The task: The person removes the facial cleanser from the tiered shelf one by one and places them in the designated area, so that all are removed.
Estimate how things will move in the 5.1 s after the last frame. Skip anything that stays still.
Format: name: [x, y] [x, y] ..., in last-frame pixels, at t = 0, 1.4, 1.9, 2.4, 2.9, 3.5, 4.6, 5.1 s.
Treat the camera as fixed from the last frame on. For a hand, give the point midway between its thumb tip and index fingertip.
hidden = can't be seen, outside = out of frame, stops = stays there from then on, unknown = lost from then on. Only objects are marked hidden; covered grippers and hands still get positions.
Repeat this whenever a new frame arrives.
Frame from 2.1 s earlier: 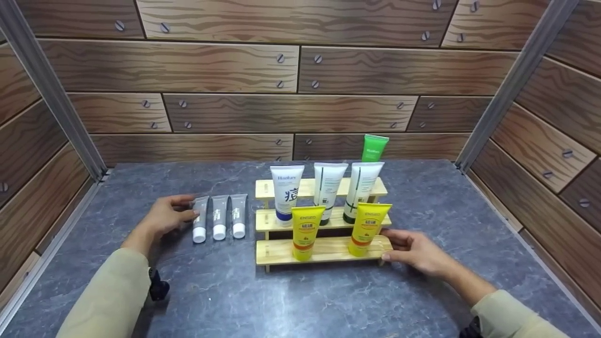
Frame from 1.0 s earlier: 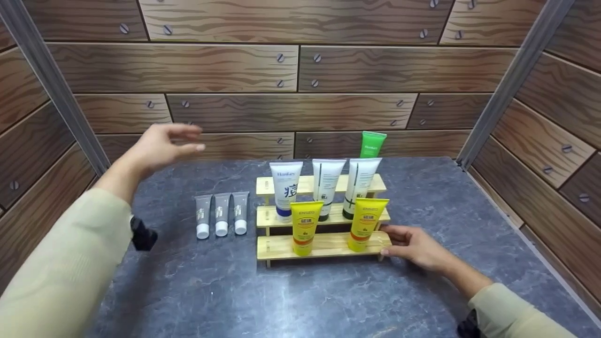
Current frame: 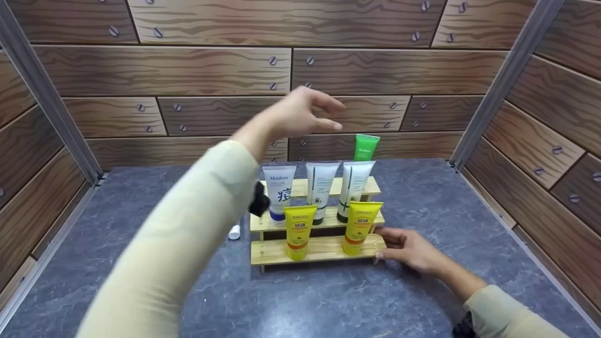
green tube with white cap: [362, 157] [361, 155] [339, 154] [295, 146] [247, 147] [201, 165] [172, 203] [172, 212]
left hand: [352, 125] [370, 153] [345, 148] [304, 137] [254, 133] [209, 146] [181, 182] [183, 192]

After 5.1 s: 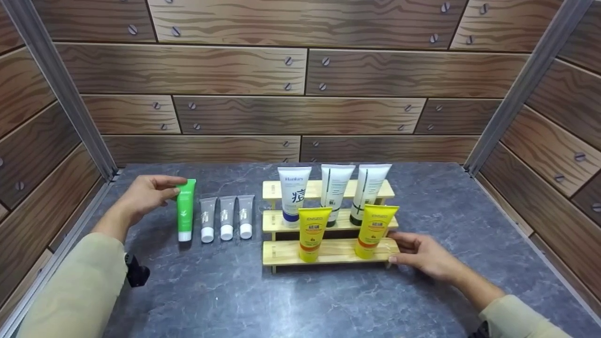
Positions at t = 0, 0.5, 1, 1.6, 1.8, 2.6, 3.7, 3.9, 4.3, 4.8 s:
green tube with white cap: [185, 210] [188, 216] [191, 216] [193, 218] [193, 219] [194, 219] [187, 221] stops
left hand: [196, 190] [197, 197] [200, 200] [203, 203] [204, 205] [205, 208] [194, 209] [190, 206] [191, 198] [228, 191]

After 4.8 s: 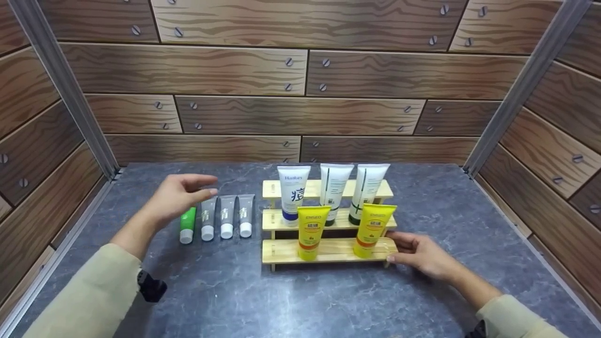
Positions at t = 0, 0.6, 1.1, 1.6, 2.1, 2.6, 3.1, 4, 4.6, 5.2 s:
white tube with blue band: [292, 194] [292, 194] [292, 194] [292, 194] [292, 195] [288, 194] [266, 194] [213, 198] [180, 196] [155, 195]
left hand: [229, 190] [273, 198] [290, 192] [298, 189] [301, 190] [295, 184] [272, 179] [220, 181] [188, 177] [165, 176]

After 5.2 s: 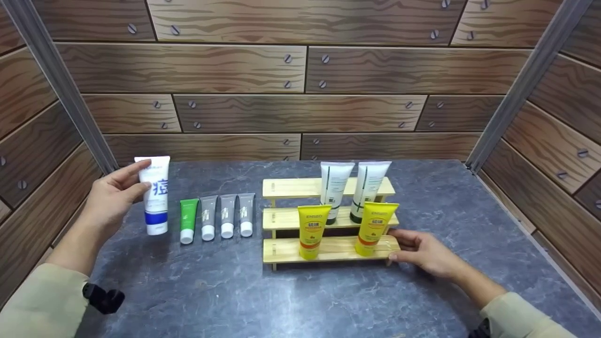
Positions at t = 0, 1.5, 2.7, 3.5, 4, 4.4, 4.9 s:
white tube with blue band: [155, 195] [159, 210] [161, 214] [162, 222] stops
left hand: [164, 176] [170, 192] [173, 195] [175, 205] stops

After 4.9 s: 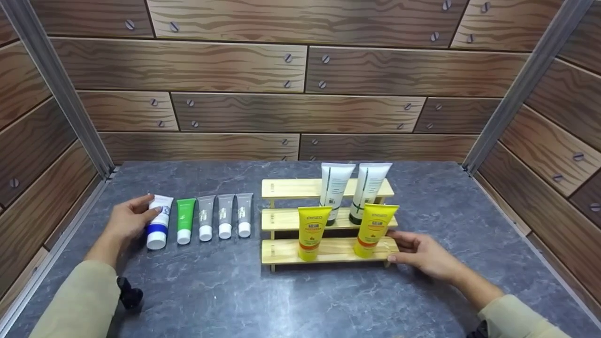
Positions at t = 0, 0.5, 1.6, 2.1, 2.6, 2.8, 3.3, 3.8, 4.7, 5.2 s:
white tube with dark green cap: [333, 192] [333, 192] [333, 192] [333, 192] [333, 192] [333, 192] [333, 192] [332, 192] [323, 182] [303, 171]
left hand: [170, 205] [170, 209] [168, 194] [222, 180] [298, 182] [318, 181] [345, 183] [349, 188] [337, 175] [313, 161]

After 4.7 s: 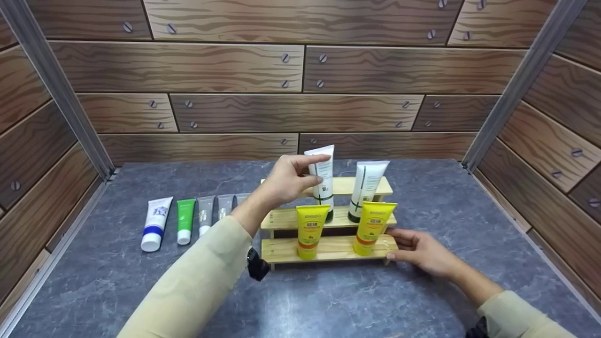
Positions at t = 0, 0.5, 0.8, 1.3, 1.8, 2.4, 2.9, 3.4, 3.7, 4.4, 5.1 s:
white tube with dark green cap: [322, 181] [302, 171] [283, 168] [251, 177] [234, 194] [228, 216] [229, 235] [233, 257] [236, 264] [246, 272] [249, 274]
left hand: [335, 173] [311, 160] [290, 155] [259, 164] [242, 179] [235, 198] [237, 214] [244, 232] [248, 238] [257, 245] [263, 247]

